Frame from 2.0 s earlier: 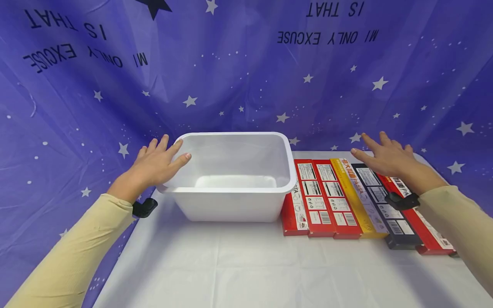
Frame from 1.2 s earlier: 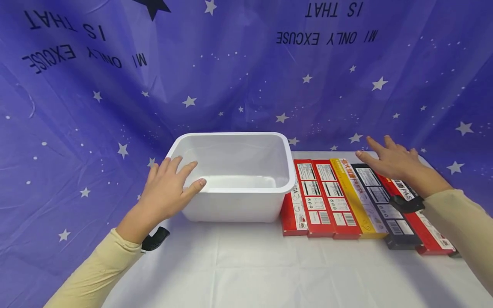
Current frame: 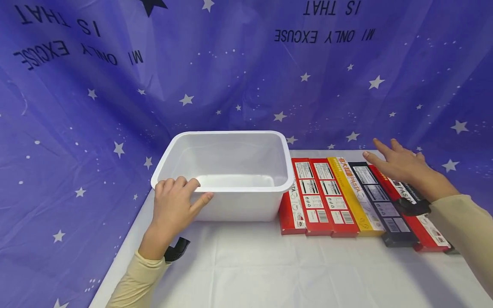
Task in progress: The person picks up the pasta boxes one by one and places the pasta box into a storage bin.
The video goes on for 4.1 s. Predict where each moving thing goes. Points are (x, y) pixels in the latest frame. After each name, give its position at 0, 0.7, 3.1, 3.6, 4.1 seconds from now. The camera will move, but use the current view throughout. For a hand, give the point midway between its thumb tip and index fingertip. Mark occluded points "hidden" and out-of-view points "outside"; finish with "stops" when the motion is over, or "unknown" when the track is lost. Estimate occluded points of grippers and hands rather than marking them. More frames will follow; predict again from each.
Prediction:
right hand: (374, 146) (414, 161) unknown

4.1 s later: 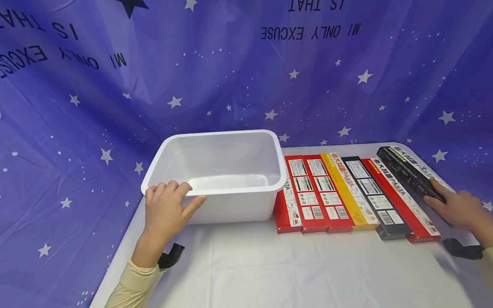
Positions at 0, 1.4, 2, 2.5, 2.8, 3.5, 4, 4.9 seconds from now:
black pasta box: hidden (321, 125) (278, 132) (246, 148) (234, 153) (226, 163) (224, 167) (223, 170)

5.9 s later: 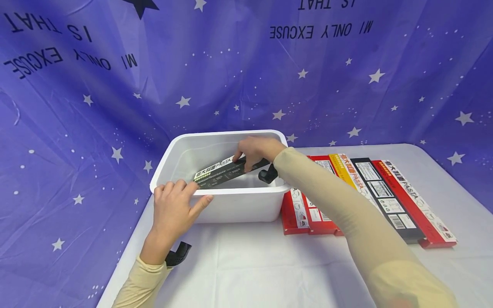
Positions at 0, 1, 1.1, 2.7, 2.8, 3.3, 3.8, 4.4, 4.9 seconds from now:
black pasta box: (230, 170) (233, 180) stops
right hand: (238, 167) (246, 153) (251, 148) (433, 178) (433, 182) (416, 207) stops

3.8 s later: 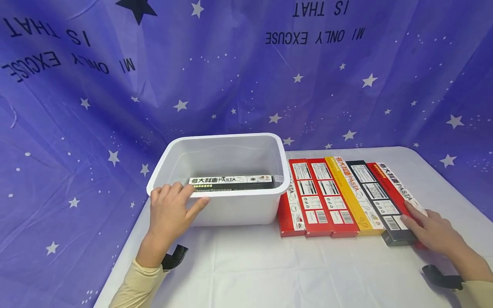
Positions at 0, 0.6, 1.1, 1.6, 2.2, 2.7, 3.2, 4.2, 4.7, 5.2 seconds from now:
red pasta box: (404, 200) (402, 196) (402, 195) (402, 192) (398, 171) (377, 155) (345, 133) (289, 124) (265, 130) (242, 137)
right hand: (407, 210) (410, 209) (411, 209) (414, 204) (413, 184) (396, 162) (362, 141) (300, 130) (279, 134) (256, 139)

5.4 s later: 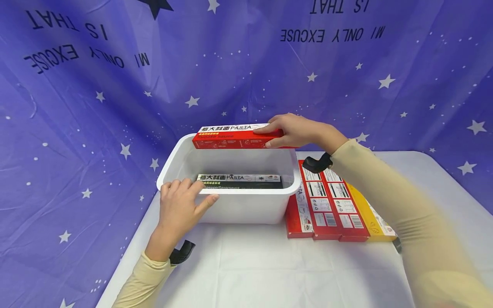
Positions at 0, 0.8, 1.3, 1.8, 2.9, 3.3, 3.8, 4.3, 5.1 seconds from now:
red pasta box: (246, 137) (234, 154) (231, 165) (232, 167) (238, 175) stops
right hand: (261, 140) (241, 153) (236, 162) (238, 166) (246, 164) (244, 165) (256, 155) (303, 147) (380, 176)

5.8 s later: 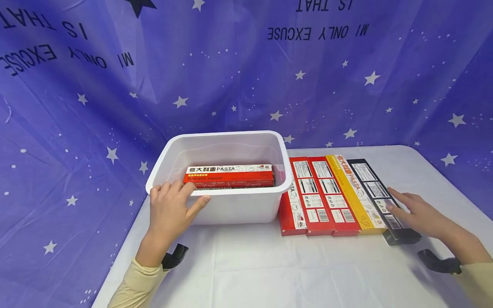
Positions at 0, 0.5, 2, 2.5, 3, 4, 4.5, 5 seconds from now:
black pasta box: (381, 198) (379, 198) (380, 190) (382, 185) (374, 163) (281, 134) (245, 147) (228, 155)
right hand: (390, 199) (385, 208) (389, 205) (395, 197) (391, 171) (303, 140) (267, 149) (243, 155)

